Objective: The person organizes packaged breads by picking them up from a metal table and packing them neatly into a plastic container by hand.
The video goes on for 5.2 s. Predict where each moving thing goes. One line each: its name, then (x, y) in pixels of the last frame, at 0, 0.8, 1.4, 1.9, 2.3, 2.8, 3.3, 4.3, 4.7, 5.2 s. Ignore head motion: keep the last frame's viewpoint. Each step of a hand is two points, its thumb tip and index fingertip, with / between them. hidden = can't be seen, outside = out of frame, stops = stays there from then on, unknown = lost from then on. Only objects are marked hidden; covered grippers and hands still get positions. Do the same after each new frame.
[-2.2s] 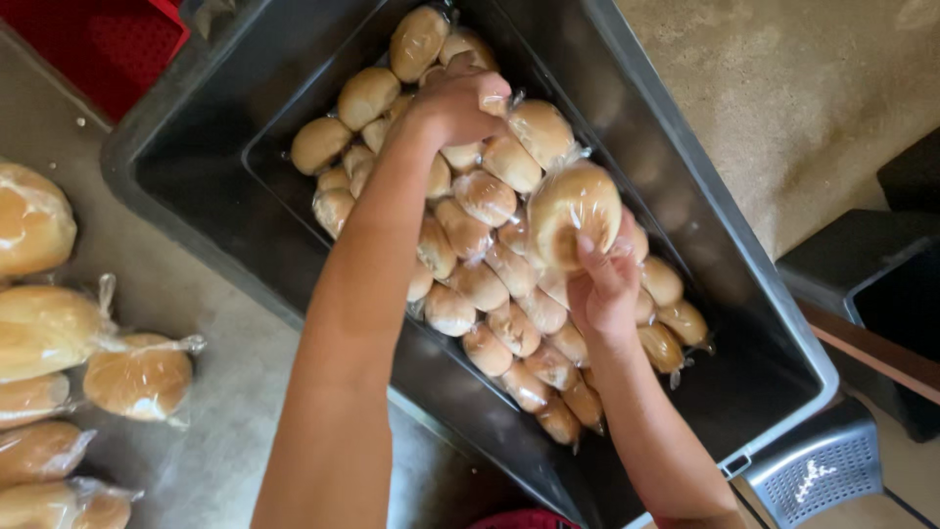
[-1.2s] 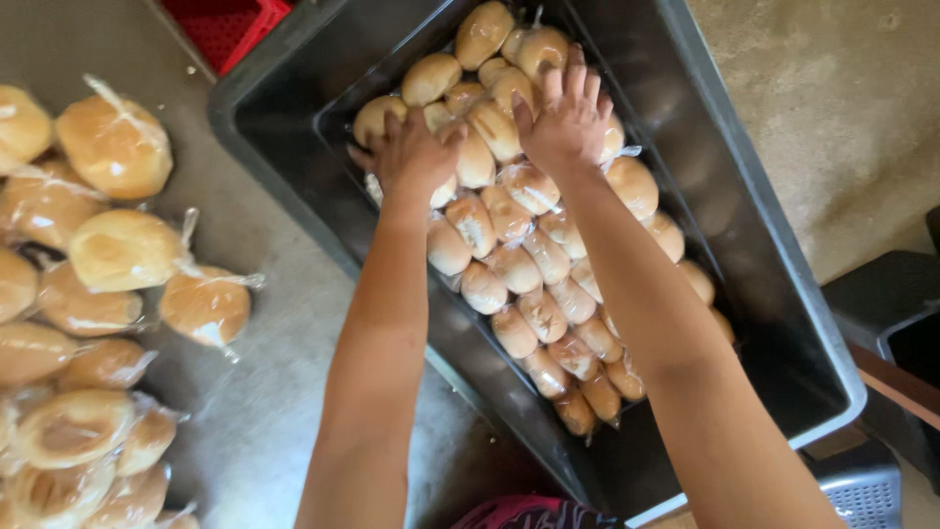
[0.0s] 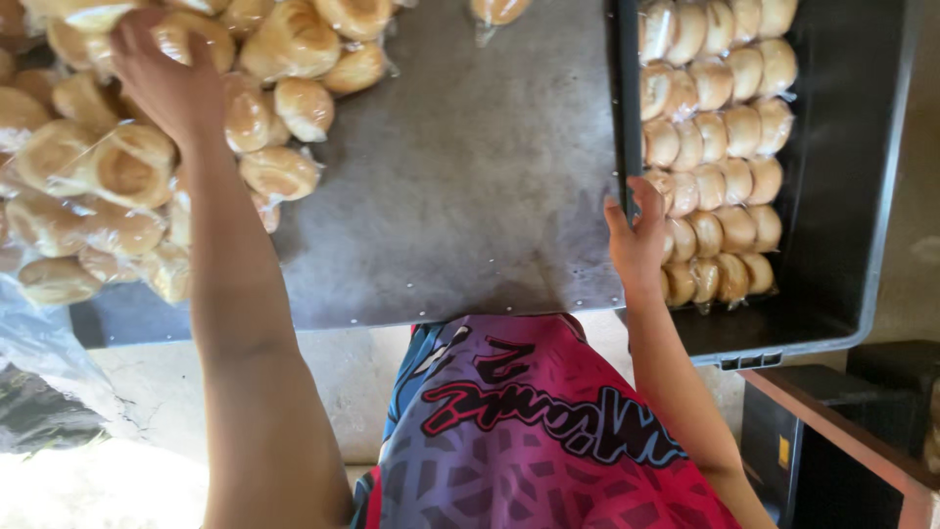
wrapped bread bun: hidden (361, 244) (335, 251) (360, 245) (514, 279) (489, 273) (577, 332) (721, 175) hidden hidden
wrapped bread bun: hidden (464, 215) (502, 246) (476, 255) (485, 257) (527, 240) (543, 312) (710, 144) hidden hidden
wrapped bread bun: hidden (428, 178) (384, 137) (384, 137) (384, 137) (459, 116) (598, 152) (715, 86) hidden hidden
wrapped bread bun: hidden (566, 129) (566, 129) (566, 129) (566, 129) (566, 129) (582, 174) (685, 138) hidden hidden
left hand: (216, 47)/(174, 21) (462, 251)/(443, 196) (357, 266)/(322, 210) (317, 232)/(345, 212) (439, 223)/(442, 196) (474, 111)/(456, 79) (603, 155)/(592, 113) (692, 116)/(670, 69) unknown
right hand: (607, 202)/(631, 181) (459, 230)/(505, 184) (494, 258)/(520, 208) (477, 267)/(487, 234) (539, 274)/(513, 241) (487, 290)/(508, 250) (586, 345)/(568, 300) (725, 181)/(730, 159) unknown

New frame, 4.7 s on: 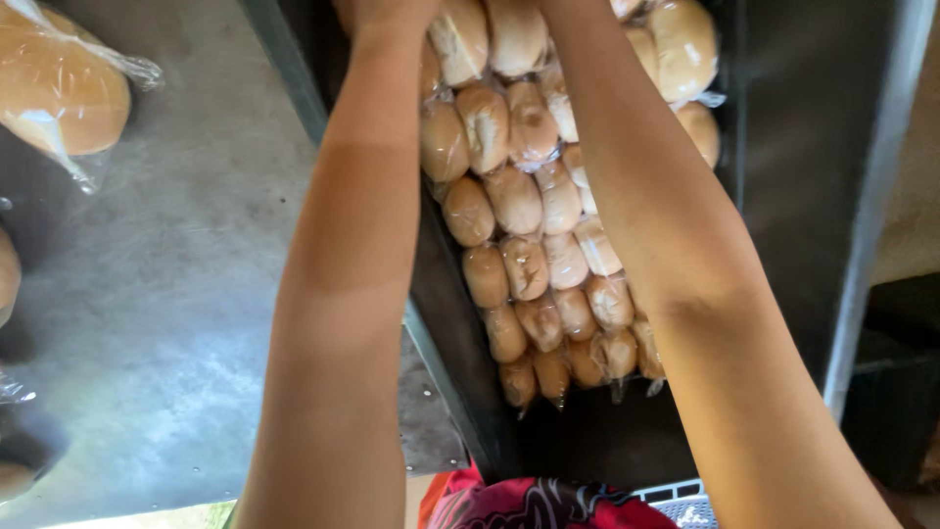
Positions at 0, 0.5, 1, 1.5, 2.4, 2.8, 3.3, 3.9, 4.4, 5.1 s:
wrapped bread bun: hidden hidden hidden hidden (134, 372) (296, 305) (250, 356) (250, 360) (246, 333) (242, 337)
wrapped bread bun: hidden hidden hidden hidden (63, 370) (112, 361) (74, 424) (235, 350) (235, 354) (234, 364)

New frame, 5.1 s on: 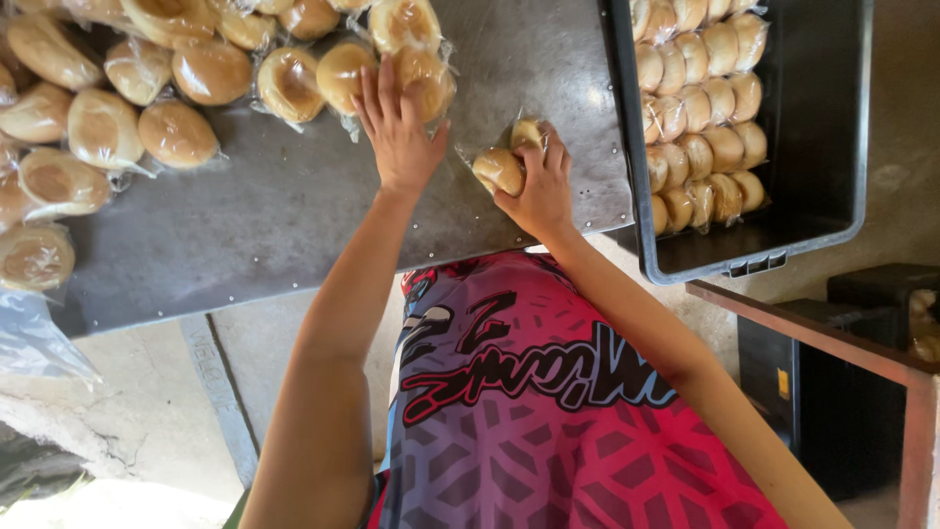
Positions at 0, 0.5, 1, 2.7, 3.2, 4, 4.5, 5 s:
wrapped bread bun: (527, 137) (528, 133) (529, 130) (810, 6) hidden hidden hidden hidden
wrapped bread bun: (498, 170) (493, 169) (497, 165) (839, 27) hidden hidden hidden hidden
wrapped bread bun: hidden hidden hidden (743, 175) (743, 175) (743, 175) (736, 171) (716, 196)
left hand: (439, 119)/(408, 80) (419, 119)/(365, 97) (459, 107)/(391, 68) unknown
right hand: (499, 186)/(518, 147) (494, 185)/(513, 140) (495, 182)/(514, 141) (852, 30)/(828, 13) unknown

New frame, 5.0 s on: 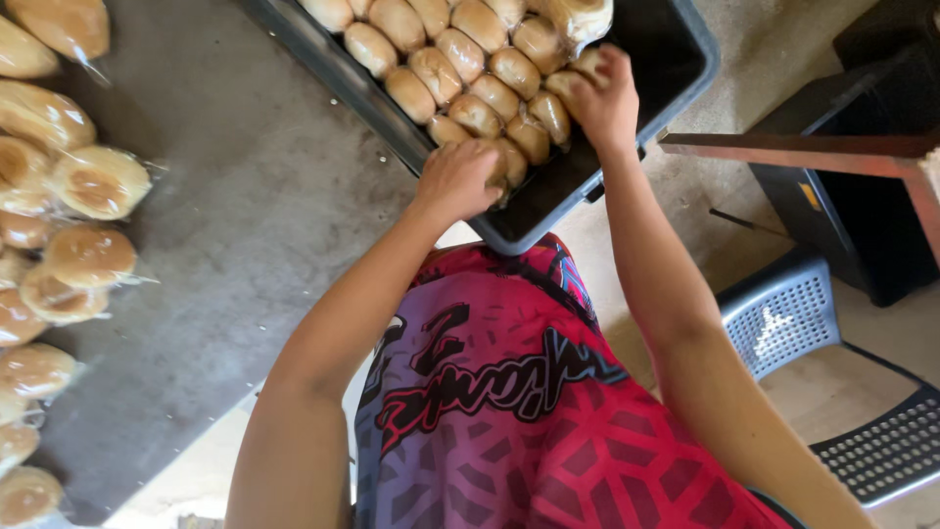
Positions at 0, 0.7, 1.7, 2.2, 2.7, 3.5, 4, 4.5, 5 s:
wrapped bread bun: (492, 169) (527, 177) hidden hidden hidden hidden hidden hidden hidden
wrapped bread bun: (582, 15) (572, 74) (536, 139) hidden hidden hidden hidden hidden hidden
wrapped bread bun: hidden hidden hidden hidden hidden (331, 268) (323, 271) (305, 287) (325, 288)
wrapped bread bun: hidden hidden hidden hidden hidden (291, 232) (284, 252) (284, 252) (435, 152)
left hand: (496, 192)/(493, 153) (516, 168)/(511, 137) (238, 311)/(204, 304) outside outside (181, 239)/(124, 230) (291, 292)/(245, 277) (327, 293)/(262, 278) (342, 313)/(297, 273)
right hand: (575, 75)/(602, 46) (570, 94)/(571, 58) (542, 133)/(547, 107) (117, 197)/(77, 178) unknown

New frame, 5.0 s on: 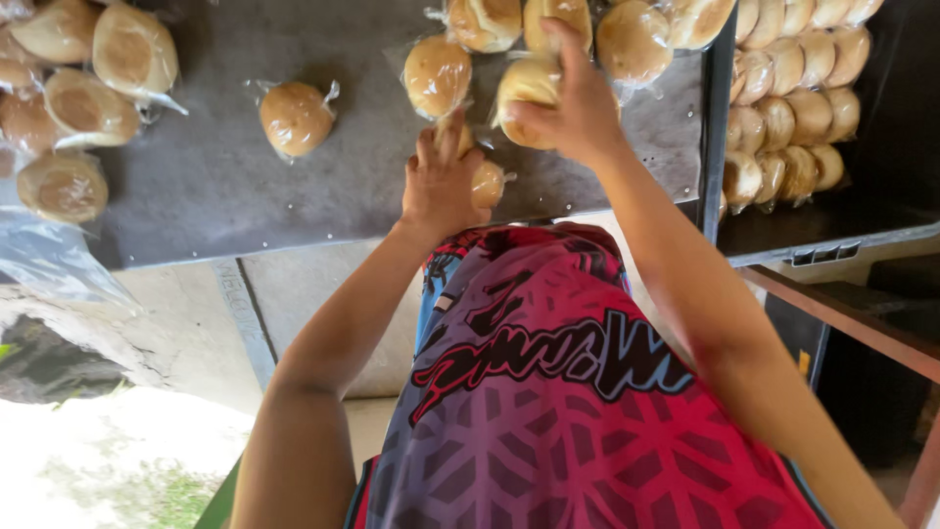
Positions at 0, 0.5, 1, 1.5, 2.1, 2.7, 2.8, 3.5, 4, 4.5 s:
wrapped bread bun: (452, 140) (628, 95) hidden hidden hidden hidden hidden hidden hidden hidden
wrapped bread bun: (485, 184) (584, 141) (840, 134) (753, 188) (767, 186) (761, 186) (761, 186) hidden hidden hidden
wrapped bread bun: (529, 103) (856, 199) outside (877, 173) (873, 178) (879, 173) (883, 176) hidden hidden hidden
wrapped bread bun: (713, 138) (817, 153) (899, 166) (841, 174) (839, 167) (839, 161) (842, 163) hidden hidden hidden
wrapped bread bun: (436, 76) (436, 76) (436, 76) (436, 76) (436, 76) (556, 98) (580, 99) (863, 162) (882, 171) (882, 171)
left hand: (482, 215)/(478, 153) (585, 143)/(597, 99) (879, 136)/(820, 102) (793, 188)/(761, 160) (809, 221)/(810, 165) (594, 120)/(569, 87) (620, 105)/(589, 88) (877, 171)/(853, 134) (730, 205)/(726, 166) (516, 181)/(494, 160)
right hand: (517, 113)/(544, 47) (760, 236)/(740, 178) (883, 157)/(938, 131) (819, 173)/(830, 158) (799, 180)/(830, 151) (796, 174)/(836, 147) (796, 174)/(837, 149) (878, 229)/(888, 216) (819, 151)/(818, 133) (660, 3)/outside

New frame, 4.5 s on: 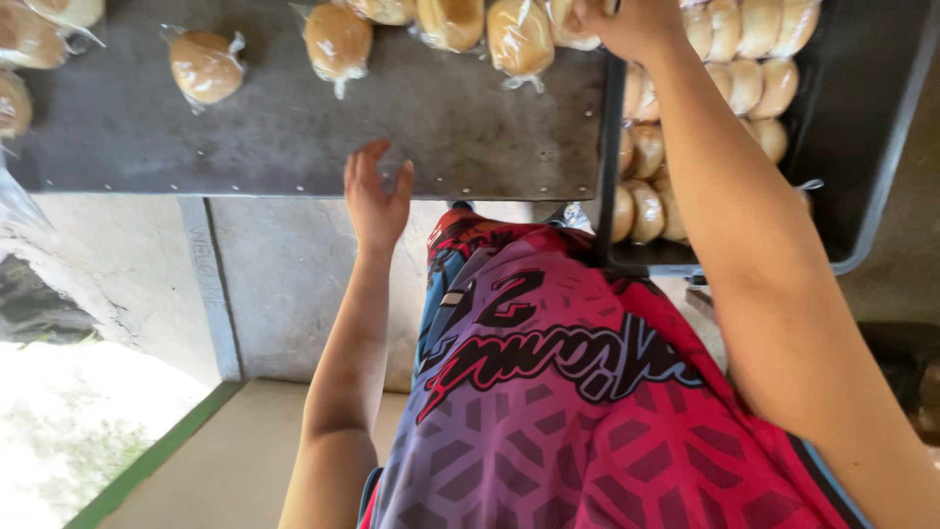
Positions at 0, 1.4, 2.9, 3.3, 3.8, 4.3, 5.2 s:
wrapped bread bun: (204, 66) (204, 66) (204, 66) (204, 66) (204, 66) (265, 55) (474, 51)
wrapped bread buns: (338, 41) (429, 127) (715, 167) (705, 164) hidden hidden hidden
wrapped bread buns: (577, 21) (538, 95) (729, 167) (711, 167) (733, 159) stops
wrapped bread bun: hidden (408, 19) (408, 19) (408, 19) (408, 19) (408, 19) (567, 221)
wrapped bread bun: hidden (485, 20) (485, 20) (485, 20) (485, 20) (494, 44) (607, 236)
left hand: (408, 168)/(387, 143) (450, 165)/(434, 94) (697, 208)/(715, 142) (700, 211)/(718, 137) (425, 130)/(407, 101) (291, 81)/(230, 23) (496, 79)/(473, 8)
right hand: (578, 12)/outside (553, 133)/(545, 62) (725, 159)/(743, 147) (715, 166)/(732, 152) (649, 82)/(668, 68) (484, 60)/(513, 36) (632, 238)/(602, 212)

